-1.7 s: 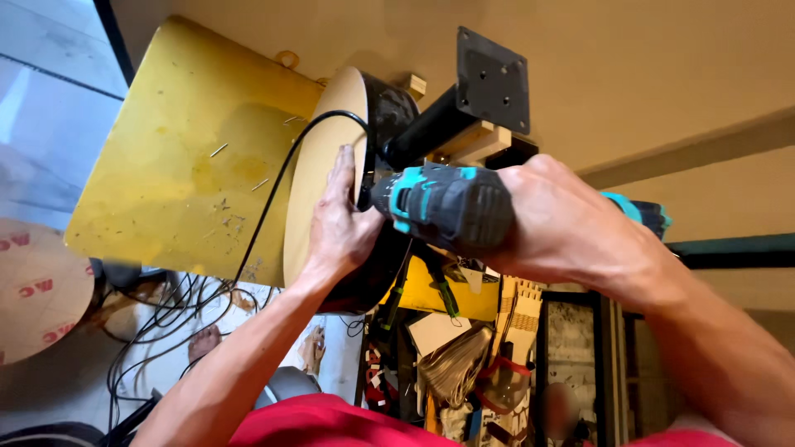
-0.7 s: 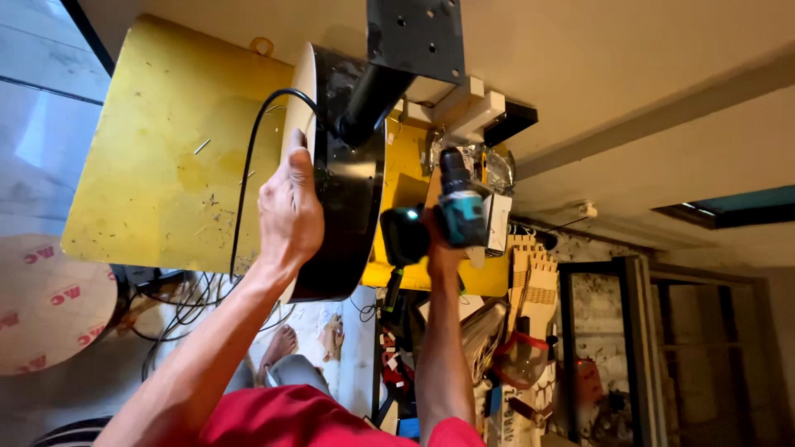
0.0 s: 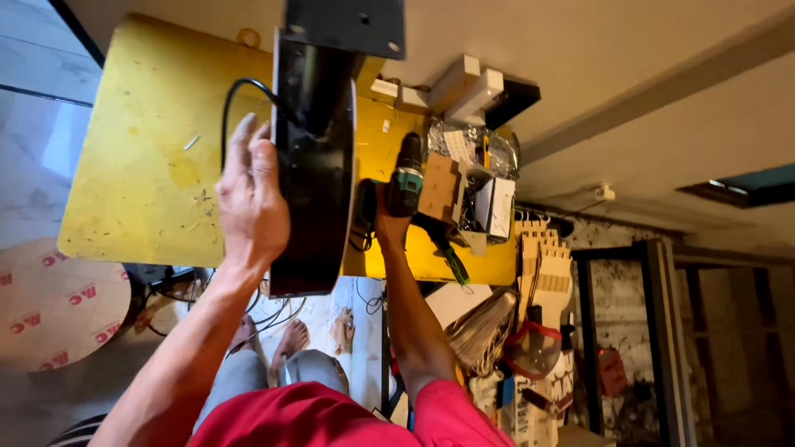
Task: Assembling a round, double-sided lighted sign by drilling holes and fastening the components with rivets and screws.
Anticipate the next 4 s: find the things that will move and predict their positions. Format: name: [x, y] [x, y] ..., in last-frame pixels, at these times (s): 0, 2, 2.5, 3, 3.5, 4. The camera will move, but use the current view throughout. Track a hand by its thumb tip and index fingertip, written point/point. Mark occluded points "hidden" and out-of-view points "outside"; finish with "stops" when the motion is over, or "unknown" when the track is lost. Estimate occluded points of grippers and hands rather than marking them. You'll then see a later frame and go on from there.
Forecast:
round black sign with mounting bracket and cable: [313, 168] [314, 178] [311, 179] [285, 159] [275, 152] [274, 152]
teal and black cordless drill: [405, 181] [339, 137] stops
left hand: [264, 146]/[254, 115] [283, 151]/[257, 124] [296, 168]/[256, 117] [317, 183]/[258, 111] [313, 185]/[257, 113] [284, 183]/[250, 104]
right hand: [375, 190]/[383, 190] [607, 373]/[558, 425] [333, 187]/[348, 167] [309, 172]/[289, 159] [280, 173]/[266, 167] [330, 169]/[321, 128]

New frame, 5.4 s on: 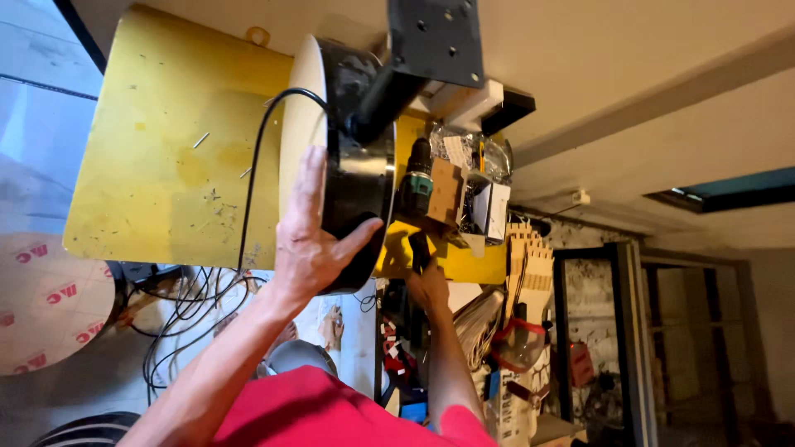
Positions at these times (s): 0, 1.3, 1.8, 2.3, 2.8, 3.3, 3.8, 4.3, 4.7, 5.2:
round black sign with mounting bracket and cable: [338, 164] [326, 170] [328, 169] [322, 169] stops
black and green hand rivet gun: [420, 258] [431, 253] [440, 251] [430, 243] [426, 246] [431, 237] [426, 247] [425, 240] [426, 233] [435, 247]
left hand: [377, 224]/[315, 153] [366, 217]/[304, 153] [368, 220]/[303, 155] [367, 223]/[303, 158] [361, 229]/[295, 169] [414, 291]/[467, 301] [407, 288]/[459, 287] [406, 286]/[455, 301] [403, 282]/[450, 293] [418, 290]/[449, 285]
right hand: [410, 270]/[426, 265] [397, 244]/[407, 254] [412, 253]/[417, 246] [415, 254]/[407, 242] [416, 260]/[412, 257] [401, 238]/[396, 250] [379, 246]/[383, 266] [374, 243]/[399, 223] [379, 246]/[395, 240] [380, 262]/[386, 265]

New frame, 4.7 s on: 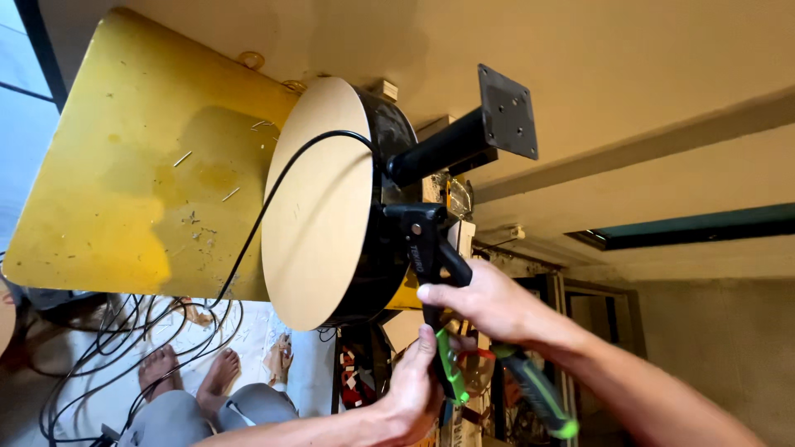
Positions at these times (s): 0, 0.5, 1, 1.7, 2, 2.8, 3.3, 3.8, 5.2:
round black sign with mounting bracket and cable: [342, 204] [342, 204] [342, 204] [342, 204] [342, 204] [342, 204] [342, 204] [355, 201] [363, 208]
black and green hand rivet gun: [441, 276] [440, 277] [431, 275] [443, 292] [445, 292] [446, 291] [501, 310] [521, 333] [439, 275]
left hand: [422, 322]/[462, 332] [428, 328]/[447, 322] [427, 330]/[449, 323] [427, 319]/[467, 342] [509, 378]/[432, 330] [505, 361]/[459, 343] [447, 338]/[426, 296] [404, 292]/[397, 236] [400, 295]/[396, 247]
right hand: [422, 293]/[430, 286] [418, 306]/[422, 309] [406, 285]/[423, 302] [425, 303]/[437, 297] [431, 310]/[422, 300] [426, 299]/[429, 316] [475, 310]/[464, 302] [481, 335]/[469, 321] [377, 258]/[384, 262]

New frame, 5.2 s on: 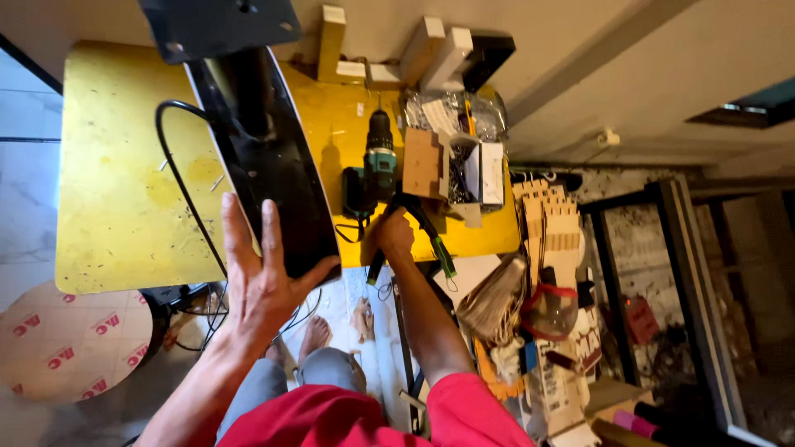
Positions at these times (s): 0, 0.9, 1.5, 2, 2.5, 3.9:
round black sign with mounting bracket and cable: [267, 168] [263, 159] [248, 157] [251, 156] [246, 157] [253, 169]
teal and black cordless drill: [379, 161] [377, 162] [420, 165] [445, 200] [373, 173] [332, 174]
black and green hand rivet gun: [407, 221] [369, 232] stops
left hand: [334, 256]/[269, 205] [364, 239]/[270, 161] [335, 212]/[274, 153] [350, 233]/[279, 155] [350, 239]/[277, 160] [345, 235]/[283, 167]
right hand: [385, 214]/[396, 216] [343, 191]/[360, 181] [389, 176]/[401, 158] [448, 233]/[432, 215] [403, 212]/[386, 181] [380, 203]/[392, 196]

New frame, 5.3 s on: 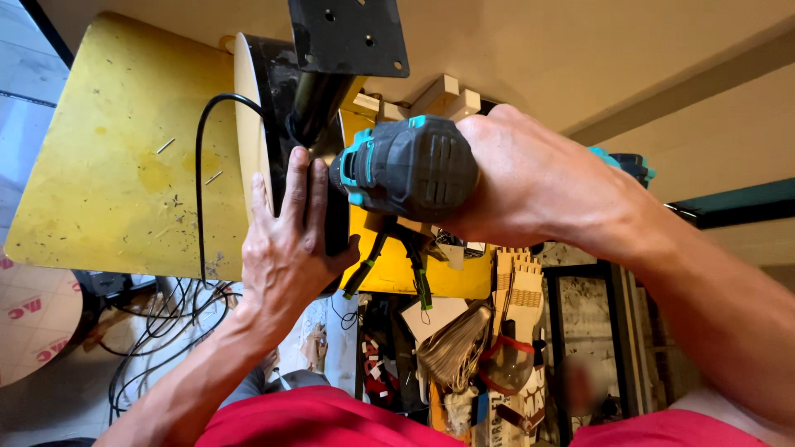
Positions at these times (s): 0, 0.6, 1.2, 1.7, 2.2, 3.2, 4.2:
teal and black cordless drill: [404, 170] [397, 169] [395, 170] [393, 171] [391, 177] [392, 184] [530, 192]
right hand: [450, 207]/[442, 205] [436, 208]/[438, 204] [452, 209]/[447, 208] [453, 216]/[451, 207] [446, 216]/[446, 209] [443, 215]/[448, 215] [507, 240]/[508, 206]

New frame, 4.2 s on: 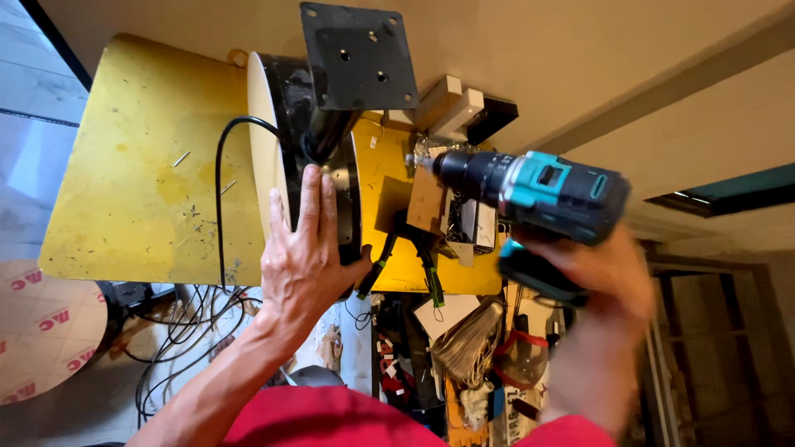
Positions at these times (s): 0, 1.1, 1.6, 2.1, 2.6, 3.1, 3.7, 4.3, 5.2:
round black sign with mounting bracket and cable: [306, 173] [315, 186] [315, 182] [322, 184] [320, 187] [321, 182] [317, 180] [316, 181] [323, 182]
teal and black cordless drill: [537, 192] [432, 199] [419, 205] stops
small silver rivet: hidden hidden hidden hidden hidden [448, 192] [352, 186] [351, 187] hidden
left hand: [371, 255]/[333, 181] [356, 247]/[345, 196] [359, 248]/[344, 190] [366, 248]/[328, 182] [366, 249]/[328, 183] [365, 247]/[326, 179] [360, 248]/[324, 178] [360, 246]/[322, 177] [370, 239]/[327, 174]
right hand: [517, 238]/[516, 204] [367, 206]/[374, 209] [463, 233]/[458, 218] [456, 225]/[450, 227] [460, 230]/[450, 219] [463, 194]/[484, 190] [362, 195]/[366, 183] [367, 195]/[368, 170] [386, 247]/[424, 237]

